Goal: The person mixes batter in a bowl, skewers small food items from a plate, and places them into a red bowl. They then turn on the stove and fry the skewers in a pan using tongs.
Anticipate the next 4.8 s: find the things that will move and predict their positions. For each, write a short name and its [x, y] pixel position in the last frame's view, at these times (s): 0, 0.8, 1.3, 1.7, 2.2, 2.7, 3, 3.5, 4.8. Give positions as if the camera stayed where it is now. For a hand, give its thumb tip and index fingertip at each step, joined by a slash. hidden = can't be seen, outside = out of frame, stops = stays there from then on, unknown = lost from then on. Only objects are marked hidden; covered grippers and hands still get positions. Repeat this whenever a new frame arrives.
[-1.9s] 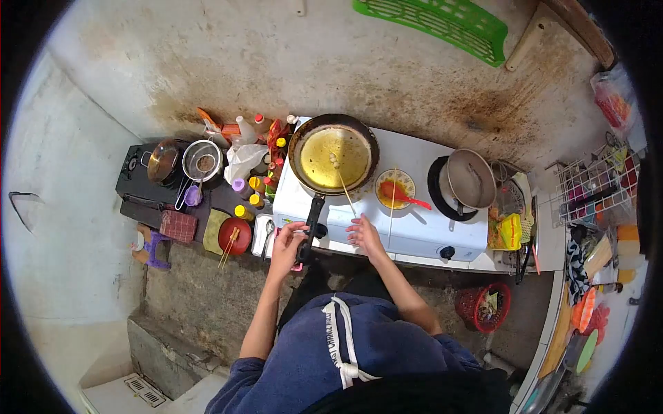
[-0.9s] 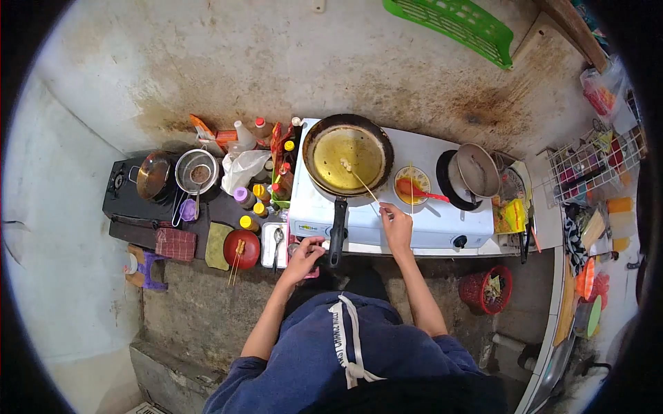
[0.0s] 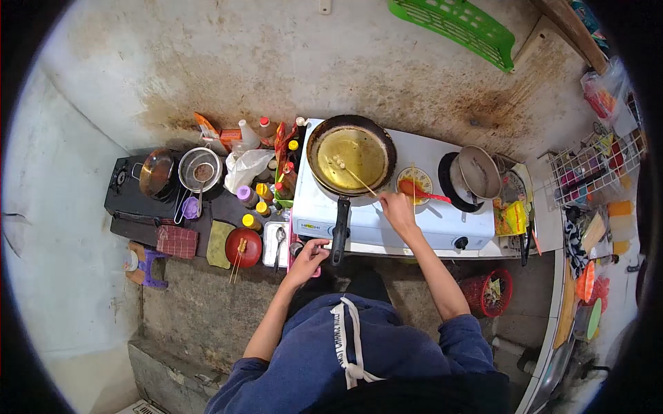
left hand: [326, 253]/[327, 242] [327, 256]/[326, 245] [328, 256]/[327, 244] [329, 257]/[328, 246] [346, 251]/[344, 233] [336, 256]/[330, 236] [337, 259]/[331, 239] [340, 257]/[334, 236] [505, 302]/[507, 293]
right hand: [384, 199]/[383, 197] [385, 198]/[385, 195] [385, 197]/[385, 196] [387, 200]/[387, 199] [379, 212]/[378, 212] [379, 207]/[380, 205] [378, 207]/[380, 204] [372, 212]/[371, 211] [521, 283]/[525, 279]

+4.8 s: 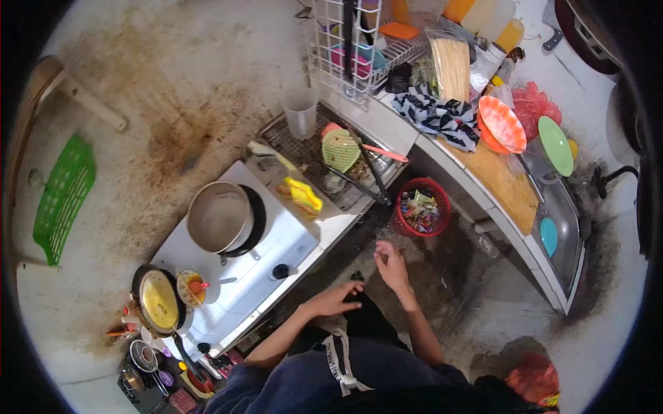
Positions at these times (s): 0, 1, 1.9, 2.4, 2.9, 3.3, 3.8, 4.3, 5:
bamboo skewer with battered food: hidden hidden [172, 324] [172, 324] [163, 333] stops
metal tongs with black handles: [363, 176] [365, 165] [153, 310] [156, 314] [156, 317] [153, 316] stops
left hand: [358, 306]/[360, 286] [348, 277]/[345, 264] [188, 377]/[183, 367] [184, 344]/[185, 335] [175, 349]/[176, 345] [175, 353]/[178, 350] stops
right hand: [375, 255]/[379, 243] [379, 206]/[390, 190] [181, 333]/[193, 335] [168, 325]/[189, 320] [163, 322]/[186, 316] [157, 321]/[181, 319] [157, 323]/[180, 317] stops

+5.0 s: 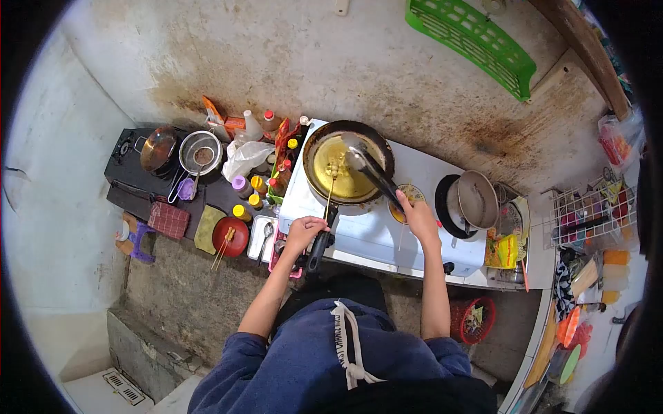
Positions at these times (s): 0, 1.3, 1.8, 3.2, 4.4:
right hand: [399, 193]/[405, 214] [400, 194]/[406, 222] [397, 195]/[401, 219] [400, 197]/[406, 220] [404, 202]/[411, 226]

